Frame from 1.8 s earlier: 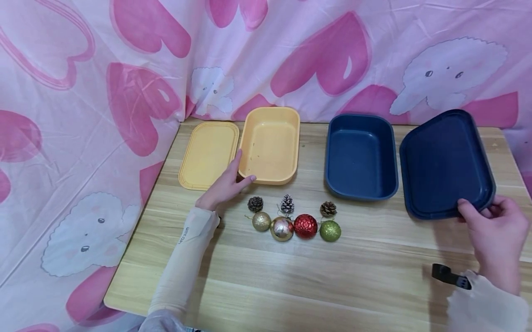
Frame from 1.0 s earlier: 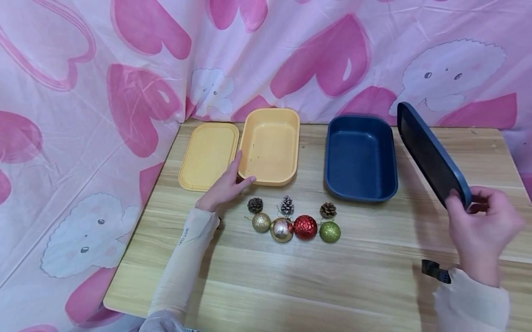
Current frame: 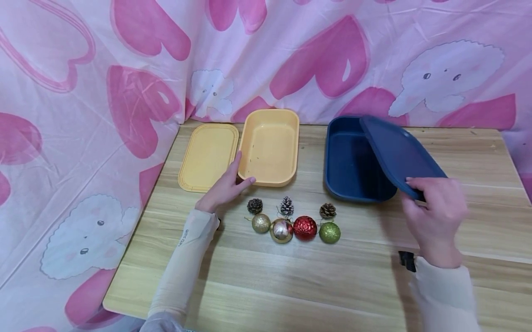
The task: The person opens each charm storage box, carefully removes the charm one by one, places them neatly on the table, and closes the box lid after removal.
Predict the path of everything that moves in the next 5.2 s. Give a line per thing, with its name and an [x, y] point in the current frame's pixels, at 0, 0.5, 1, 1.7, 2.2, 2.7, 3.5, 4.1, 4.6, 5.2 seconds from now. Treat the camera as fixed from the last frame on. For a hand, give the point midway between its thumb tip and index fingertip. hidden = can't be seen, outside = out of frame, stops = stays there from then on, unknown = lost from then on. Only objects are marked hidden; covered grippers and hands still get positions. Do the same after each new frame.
dark blue box lid: [405, 159] [385, 160] [366, 159] [361, 160] [364, 158] stops
right hand: [415, 180] [374, 182] [354, 186] [343, 196] [346, 196] [345, 191] stops

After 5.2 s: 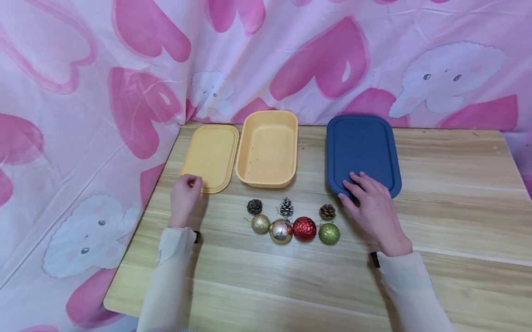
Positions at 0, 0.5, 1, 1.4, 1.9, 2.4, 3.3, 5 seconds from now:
yellow box lid: [209, 159] [209, 159] [209, 158] [208, 159] [205, 163] [203, 162] [200, 155] [198, 148]
left hand: [198, 179] [179, 190] [180, 192] [181, 194] [175, 188] [175, 186] [176, 179] [180, 171]

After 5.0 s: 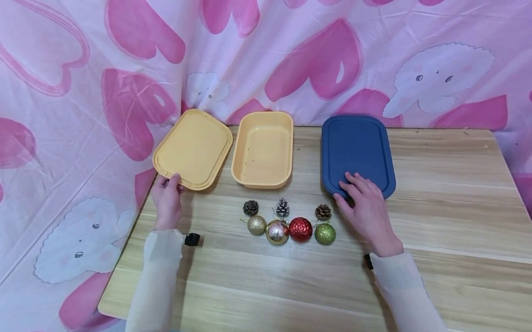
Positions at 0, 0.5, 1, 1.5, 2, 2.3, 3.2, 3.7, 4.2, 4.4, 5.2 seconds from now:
yellow box lid: [193, 149] [195, 143] [208, 136] [227, 138] [239, 146] [243, 146] [255, 145] [259, 146] stops
left hand: [176, 173] [175, 172] [188, 173] [207, 172] [228, 172] [237, 171] [255, 172] [261, 172] [264, 175] [265, 178] [268, 183]

